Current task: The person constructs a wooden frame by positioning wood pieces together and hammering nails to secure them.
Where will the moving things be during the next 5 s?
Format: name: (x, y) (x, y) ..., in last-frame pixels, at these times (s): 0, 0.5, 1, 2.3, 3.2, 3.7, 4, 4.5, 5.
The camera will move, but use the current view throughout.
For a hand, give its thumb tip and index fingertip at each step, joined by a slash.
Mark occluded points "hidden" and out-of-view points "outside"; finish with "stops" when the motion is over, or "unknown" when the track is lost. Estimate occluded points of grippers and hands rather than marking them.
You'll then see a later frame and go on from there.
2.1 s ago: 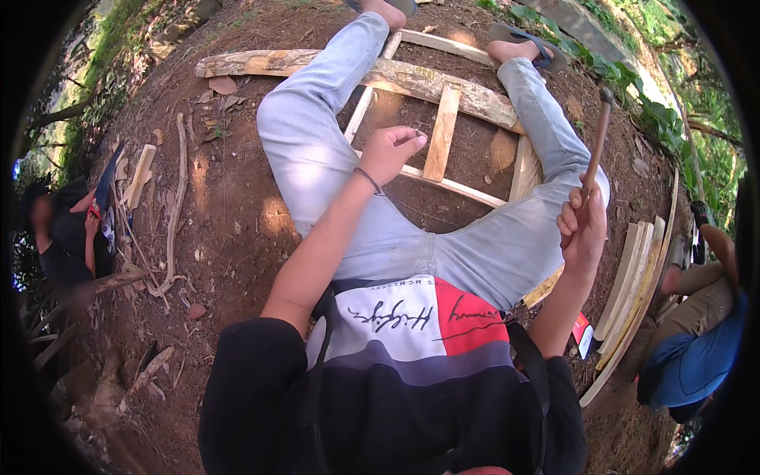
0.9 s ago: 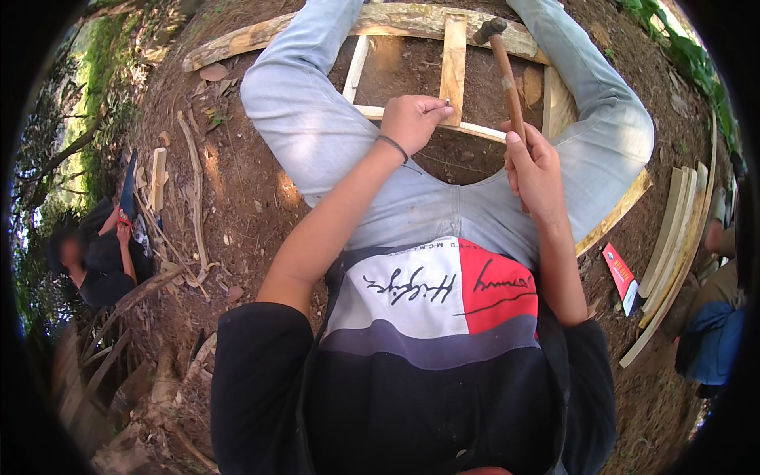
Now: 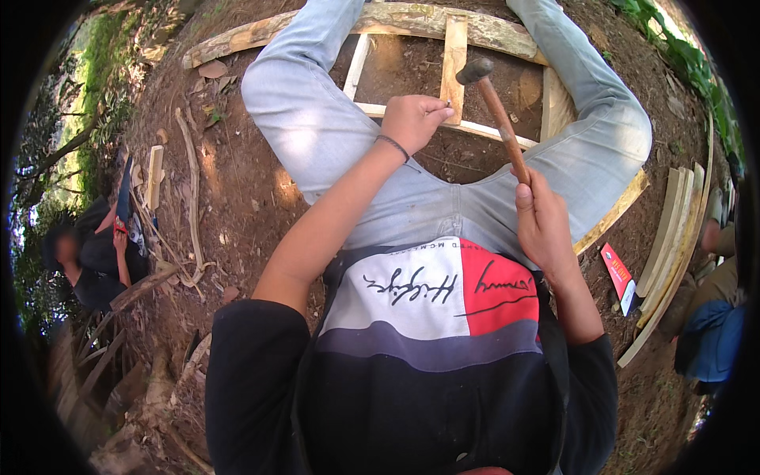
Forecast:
wooden-handled hammer: (503, 127) (483, 145) (512, 121) (508, 133) (492, 141) (607, 125) (636, 117) (486, 139) (645, 97)
left hand: (451, 113)/(444, 108) (447, 115)/(441, 113) (452, 117)/(445, 111) (301, 31)/(278, 31) (302, 29)/(283, 30) (301, 28)/(282, 28) (302, 32)/(281, 31) (308, 27)/(287, 26) (301, 20)/(283, 20)
right hand: (520, 185)/(518, 173) (511, 193)/(512, 185) (526, 176)/(525, 169) (526, 194)/(526, 192) (511, 187)/(519, 188) (562, 187)/(559, 192) (596, 174)/(579, 173) (508, 185)/(517, 187) (605, 156)/(585, 172)

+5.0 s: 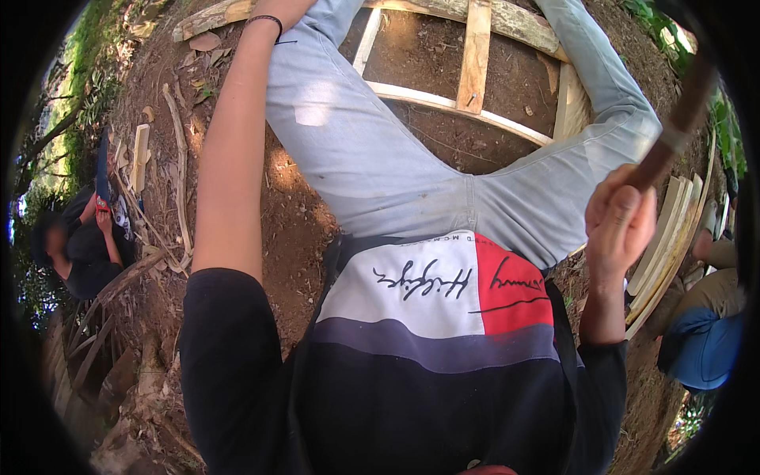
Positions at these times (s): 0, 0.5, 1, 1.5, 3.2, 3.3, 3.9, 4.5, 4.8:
wooden-handled hammer: (673, 134) (515, 139) (602, 109) (649, 121) (512, 138) (537, 124) (514, 145) (700, 135) (635, 114)
left hand: outside (316, 1)/(293, 1) (315, 15)/(293, 14) (327, 2)/outside (480, 65)/(476, 78) (479, 64)/(475, 76) (481, 67)/(478, 82) stops
right hand: (629, 183)/(605, 192) (524, 194)/(537, 201) (577, 173)/(577, 185) (616, 180)/(601, 188) (536, 191)/(544, 200) (553, 185)/(559, 195) (546, 194)/(551, 204) (618, 165)/(601, 175) (585, 178)/(585, 190)

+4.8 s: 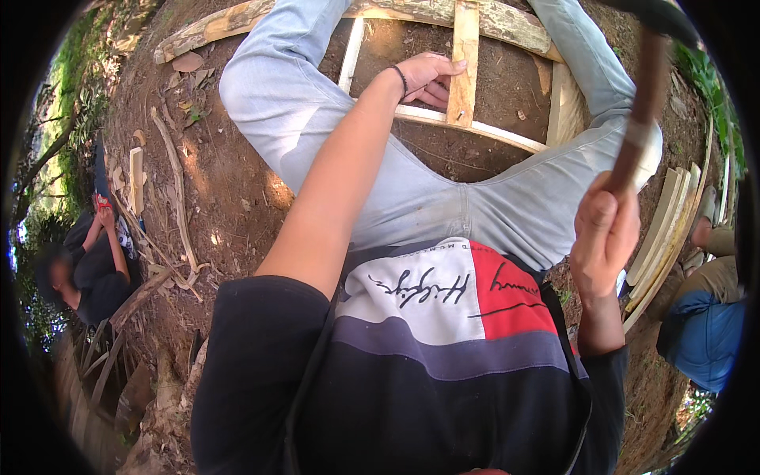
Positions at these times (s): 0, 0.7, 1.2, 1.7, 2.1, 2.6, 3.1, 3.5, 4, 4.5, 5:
wooden-handled hammer: (638, 128) (654, 129) (511, 146) (650, 119) (693, 191) (510, 153) (630, 114) (697, 189) (505, 145) (628, 121) (633, 179)
right hand: (583, 195)/(583, 203) (596, 195)/(585, 200) (553, 209)/(557, 214) (597, 197)/(586, 204) (606, 207)/(593, 205) (553, 208)/(552, 219) (565, 193)/(566, 206) (648, 215)/(624, 210) (550, 204)/(554, 211) (597, 189)/(586, 203) (546, 212)/(553, 218)

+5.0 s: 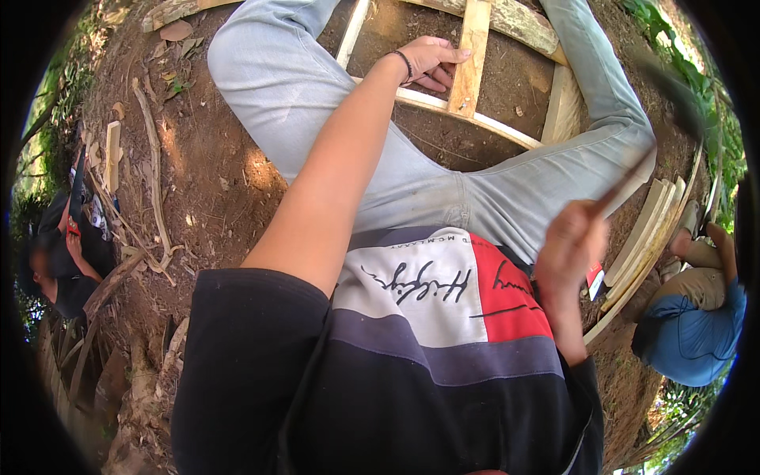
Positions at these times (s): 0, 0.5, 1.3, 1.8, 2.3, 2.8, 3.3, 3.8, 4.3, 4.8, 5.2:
wooden-handled hammer: (629, 180) (573, 141) (668, 155) (661, 238) (498, 142) (651, 180) (489, 152) (633, 149) (627, 144) (638, 142) (647, 165)
left hand: (471, 53)/(461, 63) (471, 56)/(463, 69) (472, 52)/(464, 69) (470, 54)/(463, 71) (471, 49)/(462, 68) (470, 53)/(463, 72) (472, 54)/(464, 74) (477, 32)/(481, 49) (470, 24)/(459, 44) (429, 61)/(401, 65) (442, 70)/(420, 73)
right hand: (543, 206)/(548, 213) (568, 197)/(563, 210) (594, 218)/(584, 219) (571, 214)/(568, 212) (515, 193)/(524, 204) (563, 211)/(556, 219) (517, 202)/(524, 206) (612, 173)/(603, 176) (609, 166)/(600, 170) (618, 166)/(608, 167) (628, 184)/(621, 183)

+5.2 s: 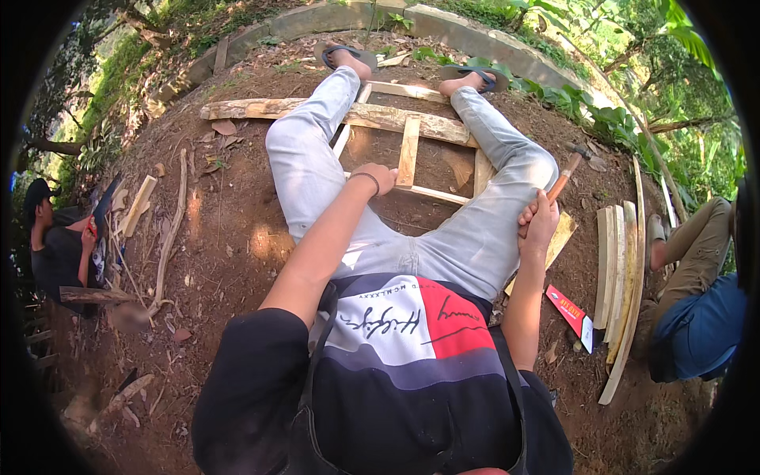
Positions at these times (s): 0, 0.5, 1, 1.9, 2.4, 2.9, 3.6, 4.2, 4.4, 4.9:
wooden-handled hammer: (562, 180) (542, 163) (546, 177) (546, 213) hidden hidden hidden hidden hidden hidden
yellowish wooden plank: (553, 243) (553, 243) (553, 243) (575, 255) (465, 158) (452, 168) (452, 154) (445, 156) (449, 155) (461, 152)
left hand: (397, 170)/(384, 180) (391, 180)/(383, 177) (386, 183)/(375, 182) (391, 191)/(386, 181) (390, 193)/(386, 189) (387, 196)/(383, 191) (389, 195)/(384, 190) (390, 198)/(384, 192) (397, 198)/(395, 193) (399, 195)/(400, 189)
right hand: (543, 191)/(538, 195) (535, 178)/(527, 173) (534, 193)/(530, 195) (577, 243)/(578, 248) (468, 147)/(465, 154) (460, 160)/(459, 168) (460, 150)/(456, 154) (455, 149)/(453, 154) (463, 150)/(457, 156) (469, 150)/(468, 152)

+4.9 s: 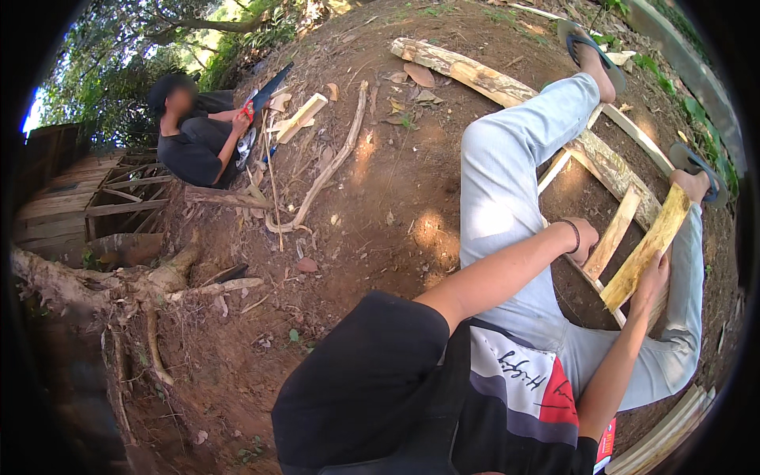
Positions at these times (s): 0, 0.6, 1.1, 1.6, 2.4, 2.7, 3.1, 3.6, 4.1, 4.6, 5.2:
yellowish wooden plank: (651, 249) (641, 251) (641, 251) (661, 205) (659, 198) (655, 197) (661, 202) (669, 209) (693, 372) (685, 387) (685, 387)
left hand: (577, 262)/(582, 252) (576, 262)/(582, 251) (567, 253)/(571, 240) (564, 249)/(568, 239) (567, 256)/(574, 240) (569, 259)/(576, 240) (568, 257)/(574, 239) (566, 256)/(572, 239) (614, 212)/(607, 223) (611, 192)/(606, 203) (611, 195)/(605, 206)
right hand: (658, 252)/(655, 248) (647, 248)/(652, 250) (633, 258)/(648, 259) (660, 205)/(660, 199) (659, 206)/(659, 204) (658, 208)/(659, 206) (658, 207)/(660, 207) (670, 217)/(670, 212) (682, 386)/(683, 381) (637, 379)/(639, 374) (640, 378)/(643, 377)

